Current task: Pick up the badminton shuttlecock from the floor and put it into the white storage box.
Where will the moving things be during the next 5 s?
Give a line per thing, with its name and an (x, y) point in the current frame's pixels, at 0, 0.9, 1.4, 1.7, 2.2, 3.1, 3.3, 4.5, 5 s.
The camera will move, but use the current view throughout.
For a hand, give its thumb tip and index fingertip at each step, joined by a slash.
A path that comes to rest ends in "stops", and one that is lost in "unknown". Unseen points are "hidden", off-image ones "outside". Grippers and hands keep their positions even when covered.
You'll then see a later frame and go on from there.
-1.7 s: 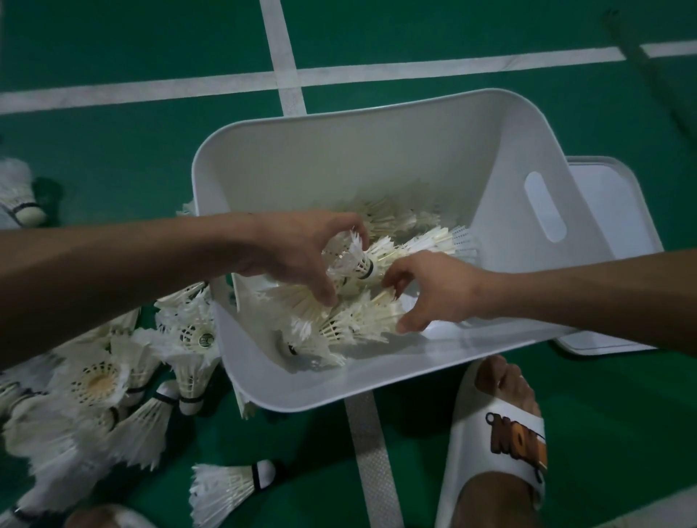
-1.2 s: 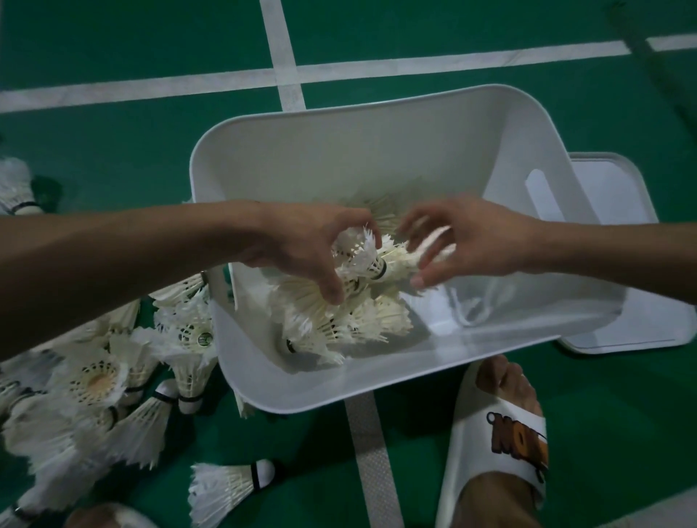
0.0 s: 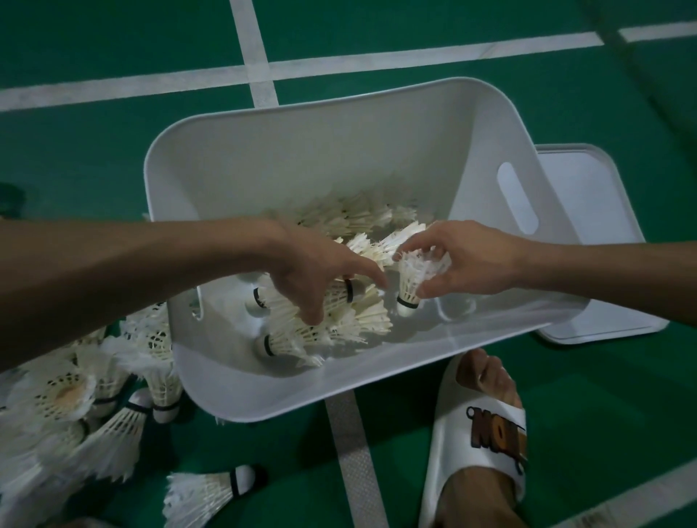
white feather shuttlecock: (416, 277) (407, 296) (389, 314) (396, 316) stops
white feather shuttlecock: (335, 293) (339, 293) (334, 300) (332, 291) (392, 226) (435, 229) (443, 226) (443, 292) (429, 300)
white feather shuttlecock: (300, 298) (296, 297) (293, 300) (293, 292) (341, 266) (357, 264) (364, 255) (370, 298) (372, 300)
left hand: (315, 320)/(390, 281) (320, 319)/(390, 291) (313, 319)/(370, 283) (315, 310)/(343, 276) (385, 263)/(397, 226) (370, 276)/(393, 222) (369, 272)/(399, 221) (381, 314)/(403, 283) (382, 315)/(405, 287)
right hand: (410, 290)/(389, 249) (399, 318)/(388, 277) (394, 329)/(371, 288) (406, 296)/(404, 268) (392, 245)/(402, 220) (402, 222)/(430, 204) (407, 218)/(438, 198) (434, 309)/(444, 272) (428, 324)/(411, 278)

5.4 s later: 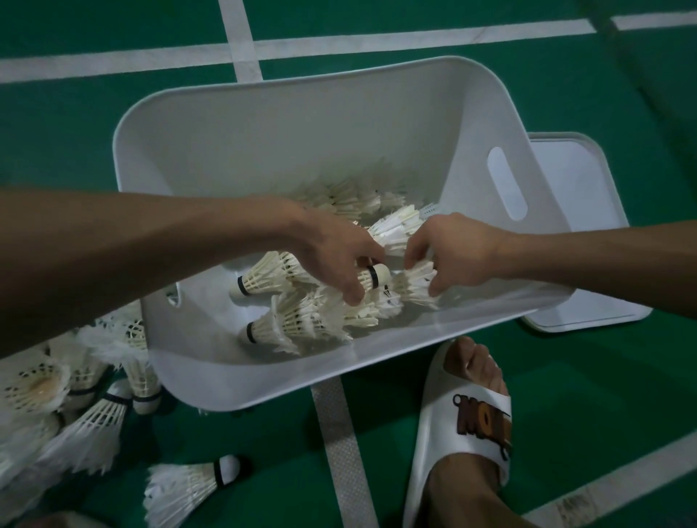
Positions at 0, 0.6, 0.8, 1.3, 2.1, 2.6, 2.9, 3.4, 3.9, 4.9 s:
white feather shuttlecock: (416, 283) (402, 282) (402, 280) (398, 295) (405, 294) (410, 296) (410, 296) hidden hidden hidden
white feather shuttlecock: (357, 284) (355, 284) (358, 287) (351, 290) (351, 290) (366, 282) (401, 255) (439, 251) (444, 262) (432, 289)
left hand: (365, 299)/(386, 274) (365, 299)/(389, 261) (365, 301)/(392, 257) (361, 309)/(381, 280) (377, 281)/(373, 272) (393, 276)/(392, 268) (404, 244)/(392, 225) (428, 306)/(416, 235) (394, 306)/(416, 269) (394, 303)/(411, 268)
right hand: (428, 292)/(404, 264) (404, 297)/(390, 268) (407, 297)/(399, 264) (397, 319)/(394, 278) (411, 315)/(392, 267) (417, 295)/(412, 253) (434, 291)/(400, 240) (442, 274)/(430, 237) (457, 277)/(451, 245) (439, 306)/(418, 268)

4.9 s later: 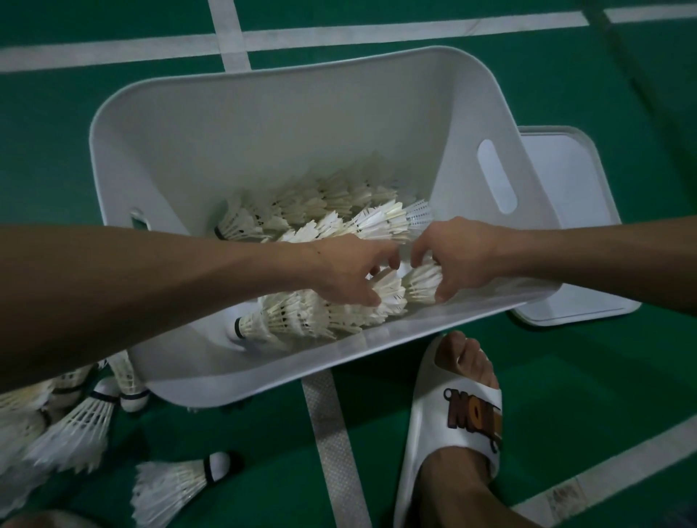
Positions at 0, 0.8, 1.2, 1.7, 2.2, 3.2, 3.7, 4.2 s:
white feather shuttlecock: (421, 283) (410, 284) (406, 284) (410, 280) (398, 279) stops
white feather shuttlecock: hidden hidden hidden hidden hidden (128, 212) (113, 214) (56, 158)
white feather shuttlecock: hidden hidden hidden hidden hidden (111, 271) (94, 284) (71, 218)
white feather shuttlecock: hidden hidden hidden hidden hidden hidden (55, 287) (32, 241)
left hand: (384, 298)/(401, 263) (384, 301)/(413, 250) (384, 301)/(413, 256) (387, 294)/(418, 244) (288, 244)/(292, 196) (96, 268)/(94, 249) (72, 288)/(90, 256) (61, 236)/(54, 208)
right hand: (429, 301)/(408, 262) (416, 291)/(411, 238) (415, 280)/(409, 230) (427, 283)/(420, 241) (323, 256)/(333, 198) (103, 215)/(85, 179) (95, 216)/(80, 180) (59, 183)/(44, 128)

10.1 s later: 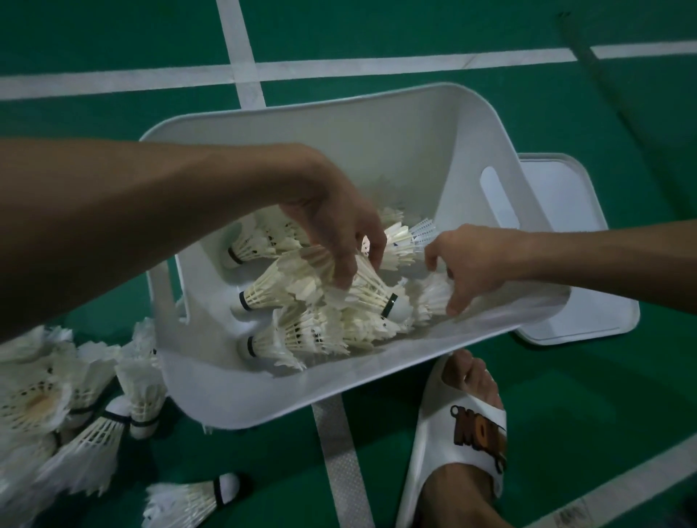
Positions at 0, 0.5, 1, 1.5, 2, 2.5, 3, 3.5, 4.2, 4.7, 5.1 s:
white feather shuttlecock: (378, 294) (377, 208) (358, 149) (296, 179) (254, 227) (255, 235) (255, 225) (256, 228) (253, 227) (246, 229) (246, 229)
white feather shuttlecock: (340, 272) (335, 211) (273, 186) (175, 144) (142, 138) (125, 131) (107, 125) (111, 130) (120, 128) (278, 150) (284, 187)
left hand: (344, 301)/(366, 280) (347, 231)/(358, 204) (313, 213)/(294, 168) (213, 122)/(216, 64) (169, 112)/(163, 88) (148, 98)/(164, 80) (115, 95)/(143, 73) (126, 105)/(145, 85) (147, 103)/(158, 78) (271, 145)/(244, 115) (253, 172)/(244, 112)
right hand: (441, 316)/(426, 267) (388, 231)/(383, 200) (349, 149)/(365, 129) (258, 192)/(259, 156) (235, 240)/(214, 199) (227, 257)/(219, 200) (236, 246)/(221, 194) (241, 249)/(229, 186) (246, 245)/(246, 181) (311, 224)/(286, 154) (288, 209)/(287, 156)

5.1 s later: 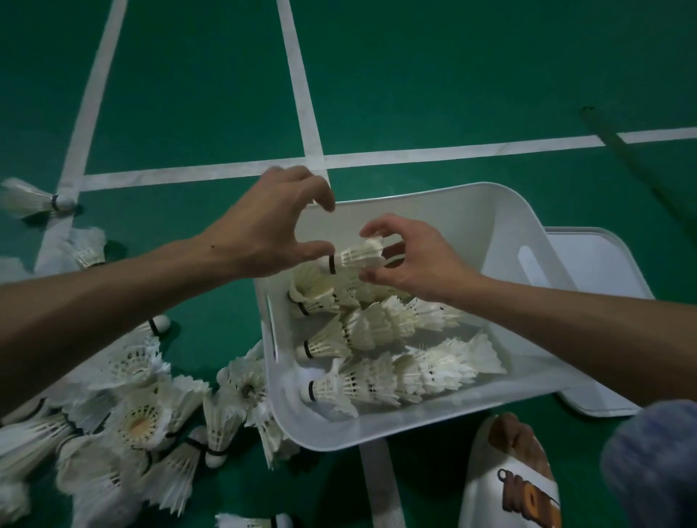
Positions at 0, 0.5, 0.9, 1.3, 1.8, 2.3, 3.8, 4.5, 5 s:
white feather shuttlecock: (355, 258) (320, 280) (320, 274) (316, 281) stops
white feather shuttlecock: (251, 521) (251, 521) (251, 521) (251, 521) (251, 521) outside (331, 234) (352, 264) (337, 268)
bunch of white shuttlecocks: (245, 386) (245, 386) (245, 386) (245, 386) (245, 386) (235, 397) (189, 201) (276, 219) (288, 228)
left hand: (337, 249)/(333, 206) (288, 276)/(291, 200) (280, 274)/(284, 197) (238, 322)/(236, 230) (238, 475)/(264, 385) (215, 445)/(228, 404) (193, 268)/(187, 182) (282, 265)/(286, 201) (302, 273)/(306, 208)
right hand: (357, 275)/(358, 235) (321, 295)/(316, 257) (313, 291)/(309, 249) (310, 296)/(316, 248) outside/(205, 523) outside/(215, 484) (320, 300)/(309, 205) (339, 288)/(356, 234) (333, 297)/(341, 236)

